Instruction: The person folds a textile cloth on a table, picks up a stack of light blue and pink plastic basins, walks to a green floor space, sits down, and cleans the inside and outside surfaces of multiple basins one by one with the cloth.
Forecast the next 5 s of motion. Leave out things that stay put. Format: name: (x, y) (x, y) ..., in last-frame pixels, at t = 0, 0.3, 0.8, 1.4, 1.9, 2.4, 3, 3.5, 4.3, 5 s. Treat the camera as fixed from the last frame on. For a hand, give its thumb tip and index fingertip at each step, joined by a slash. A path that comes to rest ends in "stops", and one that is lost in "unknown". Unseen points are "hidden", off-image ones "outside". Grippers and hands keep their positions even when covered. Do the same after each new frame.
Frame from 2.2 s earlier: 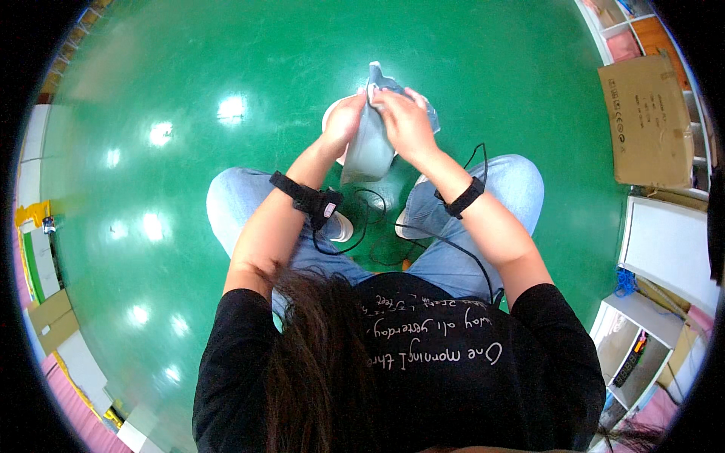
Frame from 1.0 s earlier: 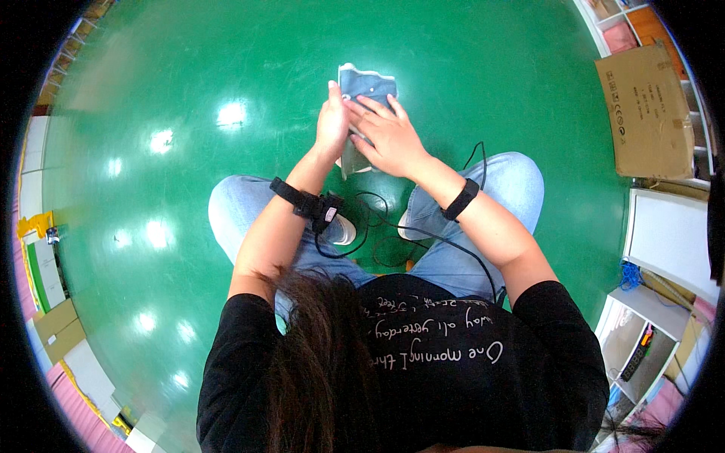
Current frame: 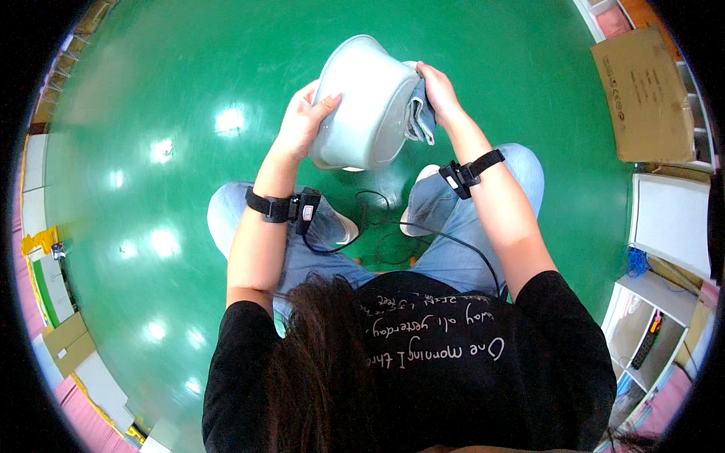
light blue plastic basin: (362, 104) (352, 82) (364, 93) (361, 94) (364, 80) (363, 50) (400, 49) (381, 52) (386, 115) (347, 74)
blue and white patterned cloth: (419, 111) (414, 115) (401, 95) (404, 71) (406, 117) (393, 125) (417, 120) (429, 107) (416, 94) (414, 105)
left hand: (344, 95)/(349, 86) (312, 68)/(321, 62) (364, 99)/(368, 89) (343, 89)/(352, 79) (352, 86)/(359, 78) (373, 100)/(378, 88) (387, 91)/(396, 88) (355, 66)/(364, 59) (389, 124)/(391, 107) (353, 121)/(372, 107)
right hand: (418, 63)/(405, 69) (420, 66)/(408, 71) (407, 74)/(398, 67) (397, 68)/(396, 40) (409, 74)/(413, 61) (402, 77)/(365, 90) (428, 69)/(391, 69) (440, 62)/(416, 59) (415, 67)/(405, 69) (435, 63)/(421, 68)

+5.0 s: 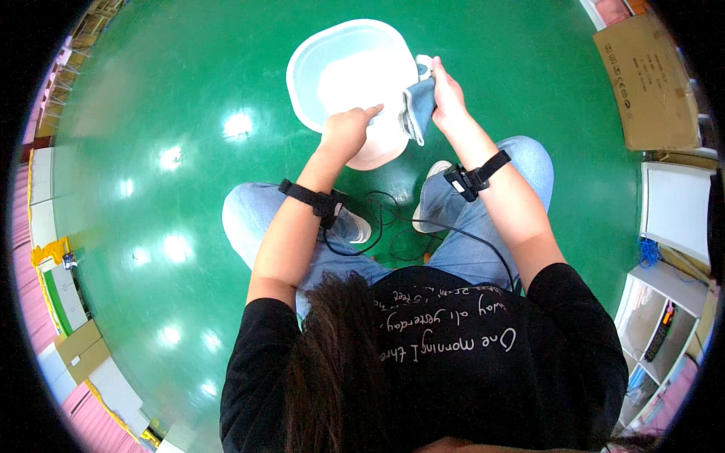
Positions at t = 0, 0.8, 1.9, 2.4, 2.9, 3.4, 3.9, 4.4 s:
light blue plastic basin: (351, 77) (364, 63) (400, 100) (417, 102) (399, 97) (392, 83) (415, 78) (394, 68)
blue and white patterned cloth: (418, 104) (430, 99) (407, 86) (430, 80) (377, 96) (388, 95) (428, 57) (374, 76)
left hand: (360, 123)/(377, 108) (323, 78)/(290, 62) (364, 119)/(339, 82) (378, 133)/(371, 74) (366, 127)/(349, 73) (351, 118)/(332, 67) (376, 118)/(354, 60) (357, 110)/(331, 58)
right hand: (436, 62)/(422, 67) (425, 71)/(434, 62) (393, 98)/(405, 77) (407, 92)/(414, 62) (379, 119)/(359, 101) (392, 121)/(376, 118) (421, 76)/(416, 51) (379, 107)/(362, 97)

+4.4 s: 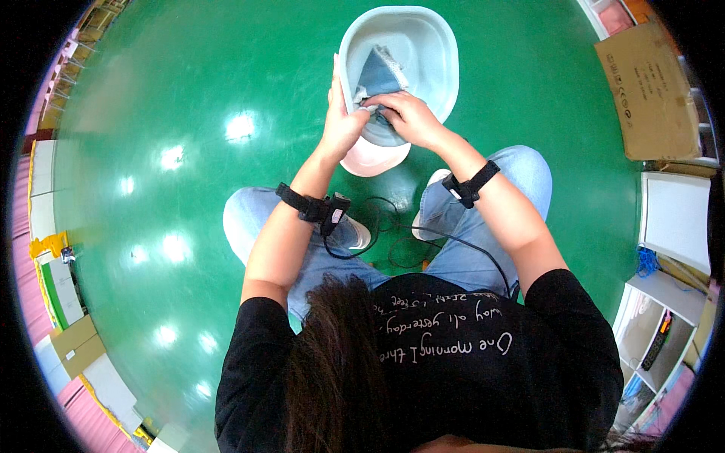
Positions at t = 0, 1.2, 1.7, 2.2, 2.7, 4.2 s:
light blue plastic basin: (399, 75) (403, 68) (396, 70) (404, 73) (404, 55) (410, 79)
blue and white patterned cloth: (379, 82) (415, 71) (385, 101) (409, 81) (396, 122) (426, 108)
left hand: (362, 115)/(338, 63) (373, 102)/(333, 58) (364, 92)/(338, 55) (373, 91)/(355, 51) (387, 98)/(360, 64) (371, 120)/(399, 80)
right hand: (384, 112)/(367, 102) (405, 102)/(396, 89) (380, 116)/(371, 101) (397, 109)/(392, 95) (391, 87)/(377, 76) (442, 72)/(423, 63)

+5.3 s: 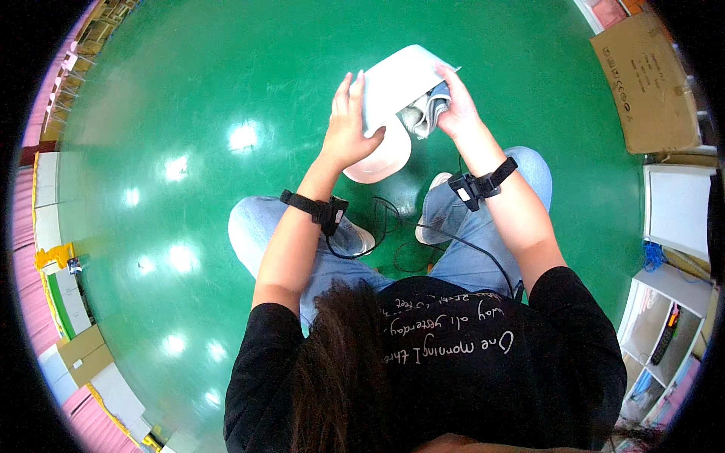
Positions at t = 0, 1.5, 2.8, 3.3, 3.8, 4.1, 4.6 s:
light blue plastic basin: (403, 82) (386, 117) (371, 104) (387, 114) (356, 108) (356, 105) (361, 110)
blue and white patterned cloth: (426, 111) (371, 127) (378, 133) (369, 140) (381, 101) (380, 113) (363, 151)
left hand: (380, 128)/(362, 74) (361, 114)/(334, 82) (369, 111)/(327, 90) (351, 110)/(329, 86) (318, 102)/(313, 82) (322, 105)/(298, 77) (331, 114)/(297, 91)
right hand: (435, 65)/(420, 66) (363, 135)/(354, 123) (378, 144)/(373, 128) (360, 154)/(376, 149) (384, 122)/(379, 110) (379, 139)/(370, 132) (355, 152)/(347, 146)

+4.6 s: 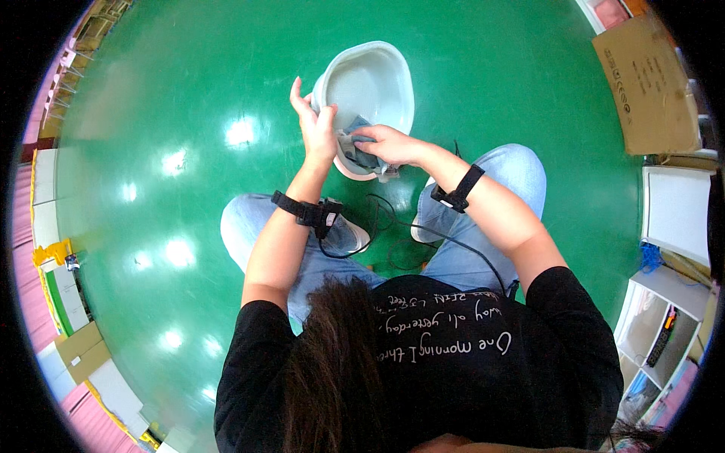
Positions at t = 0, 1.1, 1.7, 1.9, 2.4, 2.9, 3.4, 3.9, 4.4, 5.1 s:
light blue plastic basin: (365, 102) (266, 129) (263, 122) stops
blue and white patterned cloth: (362, 145) (370, 99) (362, 101) (370, 98) (371, 95) (371, 102) (407, 112) (411, 86) (379, 71) (346, 78)
pink plastic basin: (357, 172) (357, 172) (334, 94) (330, 71) (340, 56) (358, 71) (426, 231) (425, 136) (429, 85) (345, 63)
left hand: (332, 106)/(297, 82) (289, 169)/(279, 172) (311, 165)/(311, 168) (323, 153)/(320, 157) (328, 150)/(319, 153) (326, 146)/(312, 144) (334, 149)/(333, 142) (353, 121)/(361, 112) (359, 102)/(354, 89) (289, 67)/(283, 56)
right hand: (354, 146)/(346, 140) (379, 75)/(370, 78) (364, 76)/(355, 80) (377, 74)/(368, 78) (376, 70)/(367, 74) (378, 79)/(370, 82) (420, 84)/(410, 82) (430, 59)/(418, 53) (369, 89)/(354, 73) (340, 101)/(354, 108)

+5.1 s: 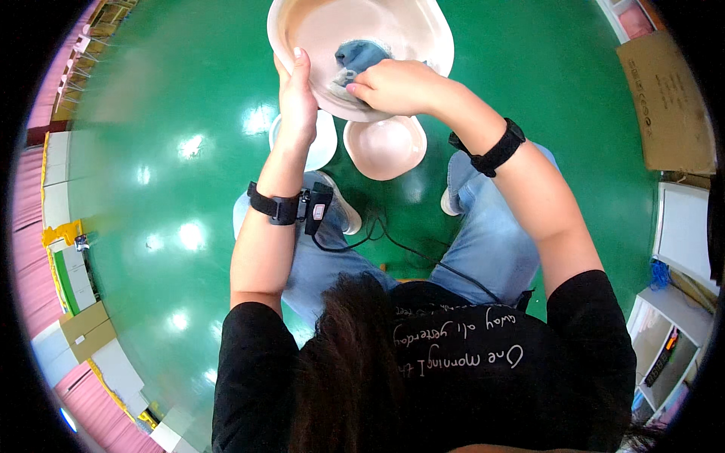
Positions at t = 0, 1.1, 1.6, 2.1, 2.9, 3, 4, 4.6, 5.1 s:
blue and white patterned cloth: (360, 63) (385, 33) (359, 77) (375, 62) (380, 90) (381, 90) (385, 97) (401, 43) (415, 43)
pink plastic basin: (360, 48) (407, 71) (375, 67) (365, 51) (378, 71) (379, 72) (403, 69) (427, 74) (431, 99)
left hand: (297, 48)/(293, 37) (360, 51)/(354, 36) (320, 49)/(322, 48) (320, 41)/(310, 36) (336, 53)/(322, 44) (336, 53)/(321, 44) (368, 64)/(339, 49) (393, 68)/(359, 47) (384, 69)/(370, 70)
right hand: (353, 88)/(368, 96) (385, 65)/(365, 48) (367, 112)/(362, 115) (399, 83)/(399, 78) (395, 97)/(398, 59) (395, 98)/(398, 61) (379, 80)/(371, 87) (417, 25)/(393, 24) (434, 7)/outside

